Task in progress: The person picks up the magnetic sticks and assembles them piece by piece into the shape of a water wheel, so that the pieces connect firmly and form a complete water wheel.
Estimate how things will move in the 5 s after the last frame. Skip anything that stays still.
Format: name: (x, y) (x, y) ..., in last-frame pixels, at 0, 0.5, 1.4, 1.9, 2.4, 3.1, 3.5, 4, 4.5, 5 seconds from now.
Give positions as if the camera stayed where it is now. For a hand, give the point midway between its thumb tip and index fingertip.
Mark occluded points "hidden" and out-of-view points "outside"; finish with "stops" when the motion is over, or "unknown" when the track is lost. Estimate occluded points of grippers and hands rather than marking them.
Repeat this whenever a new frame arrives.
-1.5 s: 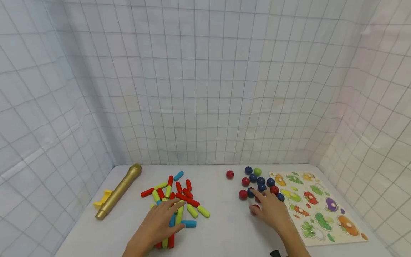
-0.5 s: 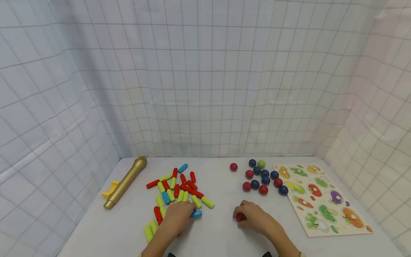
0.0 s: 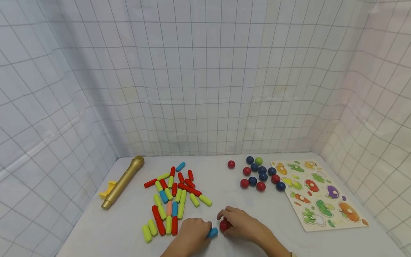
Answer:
blue magnetic stick: (212, 233) (213, 244) (221, 239) (223, 239) (224, 243) (228, 244) (232, 242) stops
red magnetic stick: (175, 226) (176, 226) (179, 226) (188, 218) (209, 229) (213, 235) (216, 237) (216, 239) (215, 239) (215, 244)
lime green magnetic stick: (181, 211) (181, 211) (181, 211) (181, 211) (181, 211) (181, 211) (186, 212) (186, 214) (202, 220) (211, 228)

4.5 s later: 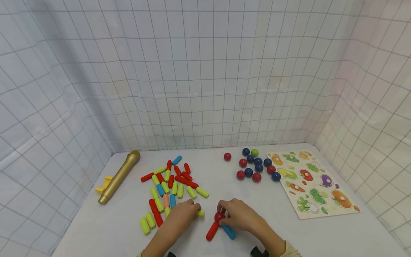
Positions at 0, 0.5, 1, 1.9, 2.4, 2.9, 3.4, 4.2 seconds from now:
blue magnetic stick: (229, 231) (229, 232) hidden hidden hidden hidden hidden (220, 205)
red magnetic stick: (213, 231) (213, 235) (223, 235) (225, 233) (225, 233) (226, 232) hidden hidden
lime green magnetic stick: (199, 213) (207, 220) (208, 228) (210, 229) (210, 230) (211, 234) (217, 237) (220, 235)
lime green magnetic stick: (168, 213) (168, 213) (170, 214) (175, 216) (199, 212) (207, 219) (205, 228) (207, 233)
left hand: (193, 215) (199, 221) (183, 214) (170, 214) (193, 215) (201, 222) (183, 208) (173, 209)

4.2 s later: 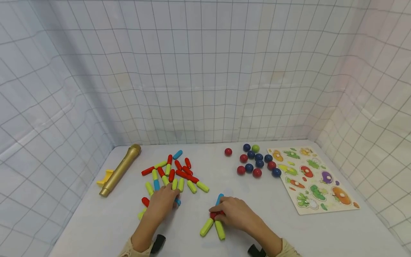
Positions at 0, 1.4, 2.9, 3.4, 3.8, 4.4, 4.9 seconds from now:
blue magnetic stick: (220, 200) (217, 199) (213, 200) (211, 202) (213, 202) (217, 206) (217, 205)
lime green magnetic stick: (207, 227) (210, 230) (212, 231) (207, 234) (205, 234) stops
blue magnetic stick: (177, 201) (203, 219) (203, 222) (203, 223) hidden hidden hidden
red magnetic ball: (241, 170) (241, 170) (241, 170) (241, 170) (241, 170) (242, 166) (227, 190)
left hand: (173, 203) (167, 200) (201, 209) (202, 215) (208, 219) (211, 222) (211, 221)
right hand: (205, 217) (205, 217) (207, 216) (207, 217) (213, 209) (233, 168) (220, 191)

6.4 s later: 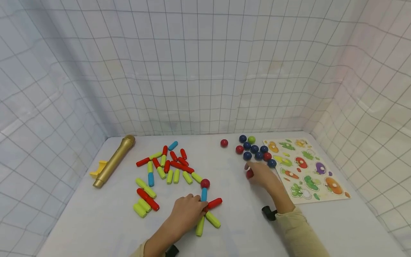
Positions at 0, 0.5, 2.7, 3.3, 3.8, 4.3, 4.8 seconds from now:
red magnetic ball: hidden (203, 210) (204, 210) (212, 211) (211, 209) hidden hidden
red magnetic stick: (215, 203) (215, 204) (214, 200) (211, 196) stops
lime green magnetic stick: (213, 220) (214, 220) (214, 217) (223, 208) (222, 208) (224, 206) (223, 205)
lime green magnetic stick: (200, 226) (201, 226) (203, 225) (222, 222) (221, 220) stops
blue magnetic stick: hidden (191, 220) (192, 223) (212, 229) stops
red magnetic ball: (205, 183) (206, 184) (200, 183) (188, 197) (185, 199) stops
red magnetic ball: (250, 173) (231, 193) (224, 193) (212, 184) stops
dark blue magnetic ball: (272, 163) (272, 163) (272, 163) (269, 163) (242, 192) (234, 198) (233, 198)
left hand: (199, 211) (193, 192) (200, 212) (209, 212) (207, 211) (212, 207) (211, 207)
right hand: (240, 175) (222, 195) (222, 185) (259, 163) (233, 193) (226, 201) (226, 200)

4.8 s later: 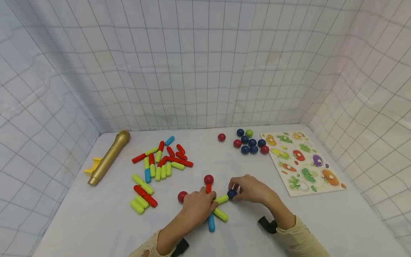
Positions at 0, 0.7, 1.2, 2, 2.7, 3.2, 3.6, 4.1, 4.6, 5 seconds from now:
red magnetic stick: (209, 189) (197, 190) (194, 193) (191, 191) (192, 193) (192, 194) hidden hidden hidden hidden
lime green magnetic stick: (222, 200) (215, 193) (214, 194) (211, 190) (212, 189) (210, 190) (204, 192) stops
lime green magnetic stick: (221, 214) (220, 206) (220, 209) (219, 203) (218, 202) (218, 201) (216, 199) (217, 196) stops
blue magnetic stick: (211, 223) (217, 217) (216, 222) (216, 216) (216, 216) (218, 216) (219, 213) (219, 210) stops
red magnetic ball: (183, 196) (178, 208) (176, 213) (176, 214) hidden hidden hidden hidden hidden hidden
red magnetic ball: (209, 180) (193, 183) (191, 187) (187, 186) (188, 186) (186, 189) (179, 199) stops
dark blue magnetic ball: (232, 194) (220, 184) (218, 186) (214, 183) (215, 183) (213, 183) (203, 184) stops
red magnetic ball: (222, 137) (222, 137) (220, 142) (232, 196) (230, 199) (228, 197) (223, 193) stops
dark blue magnetic ball: (245, 149) (245, 149) (245, 149) (245, 149) (245, 149) (245, 149) (244, 149) (245, 155) (238, 199) (231, 210)
left hand: (209, 203) (209, 209) (210, 210) (208, 205) (207, 205) (210, 214) (210, 213) (210, 210) stops
right hand: (224, 196) (214, 158) (215, 147) (222, 199) (220, 201) (221, 192) (236, 150) (237, 158) (230, 199) (224, 211)

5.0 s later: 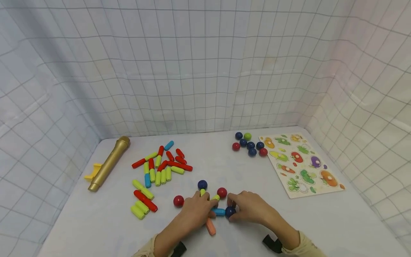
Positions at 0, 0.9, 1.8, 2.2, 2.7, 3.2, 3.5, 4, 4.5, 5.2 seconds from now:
blue magnetic stick: hidden (205, 228) (201, 229) (202, 230) (202, 226) (203, 223) (211, 217) stops
lime green magnetic stick: (215, 198) (208, 190) (207, 191) (207, 191) (207, 190) stops
blue magnetic stick: (218, 212) (218, 198) (217, 198) (217, 198) (218, 197) (219, 196) (219, 196) (221, 192) stops
pink magnetic stick: (211, 227) (221, 213) (221, 214) (221, 213) (221, 213) (222, 209) (223, 207) (224, 204) stops
red magnetic ball: hidden (202, 242) (198, 241) (198, 241) (198, 240) (198, 240) (209, 234) stops
red magnetic ball: (179, 201) hidden hidden hidden hidden hidden (188, 220) stops
dark blue magnetic ball: (202, 185) (190, 189) (190, 190) (190, 189) (190, 189) (190, 188) (191, 188) (192, 188) hidden hidden
red magnetic ball: (222, 193) (208, 183) (207, 183) (207, 183) (207, 183) (208, 182) (207, 179) stops
dark blue magnetic ball: (230, 212) (225, 190) (225, 191) (226, 191) (226, 191) (226, 190) (227, 183) stops
dark blue magnetic ball: (252, 152) (252, 152) (248, 191) (237, 214) (232, 217) hidden hidden hidden hidden hidden
red magnetic stick: (151, 206) (151, 206) (151, 206) (151, 206) (151, 206) (151, 206) (151, 206) (155, 202) (202, 190) (212, 194)
left hand: (210, 212) (211, 211) (211, 214) (211, 213) (211, 210) (201, 204) (157, 203) (153, 206) (197, 191) (204, 194)
right hand: (223, 214) (227, 168) (237, 195) (228, 217) (221, 217) (204, 209) (208, 203) (213, 204) stops

